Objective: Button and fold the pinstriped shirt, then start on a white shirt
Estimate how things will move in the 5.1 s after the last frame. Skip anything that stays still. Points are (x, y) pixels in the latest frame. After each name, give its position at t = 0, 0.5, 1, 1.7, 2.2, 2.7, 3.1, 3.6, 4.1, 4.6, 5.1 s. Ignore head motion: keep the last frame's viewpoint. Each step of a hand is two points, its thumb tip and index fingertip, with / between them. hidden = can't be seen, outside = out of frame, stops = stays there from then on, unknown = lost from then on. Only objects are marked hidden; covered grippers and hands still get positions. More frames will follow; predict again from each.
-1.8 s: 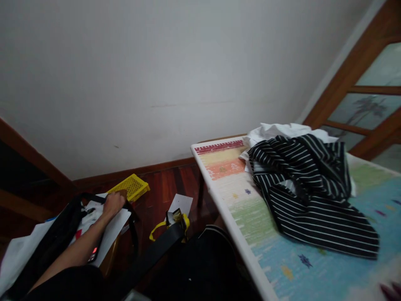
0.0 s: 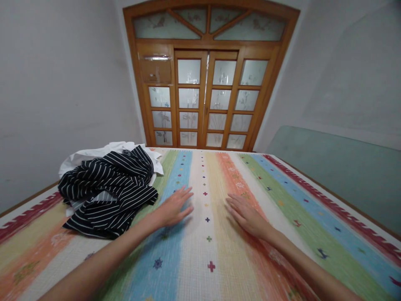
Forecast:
left hand: (191, 209)/(192, 196) (203, 221)/(205, 205) (197, 218)/(201, 202) stops
right hand: (229, 210)/(224, 202) (221, 219)/(215, 206) (218, 217)/(213, 204) stops

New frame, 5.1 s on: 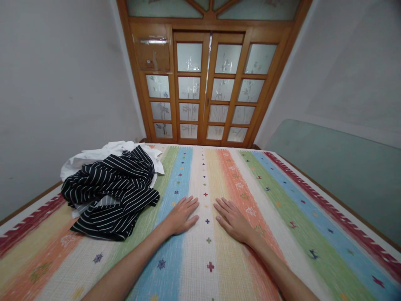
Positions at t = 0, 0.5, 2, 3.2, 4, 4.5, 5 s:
left hand: (198, 219)/(201, 204) (198, 219)/(201, 204) (198, 218)/(201, 204) (198, 219)/(201, 204) (198, 219)/(201, 204) (198, 218)/(201, 204) (181, 209)/(185, 201)

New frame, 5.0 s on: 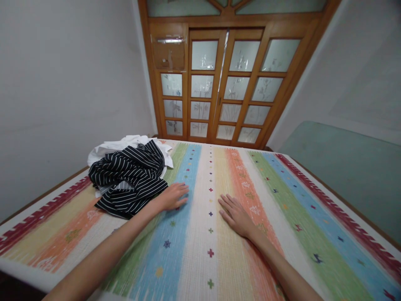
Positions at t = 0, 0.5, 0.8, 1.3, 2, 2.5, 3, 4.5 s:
black pinstriped shirt: (130, 177) (129, 177) (143, 185) (192, 201) (202, 195) (200, 202) (198, 201) (189, 186)
left hand: (187, 200)/(190, 193) (159, 184)/(160, 180) (187, 192)/(190, 189) (238, 255)/(244, 238) (165, 185)/(170, 181) (157, 180)/(158, 174) (187, 219)/(189, 215) (160, 156)/(159, 156)
right hand: (221, 211)/(217, 201) (221, 211)/(217, 201) (220, 210)/(218, 200) (228, 198)/(227, 191) (262, 185)/(257, 181) (260, 186)/(250, 181) (245, 205)/(237, 187) (240, 203)/(235, 187)

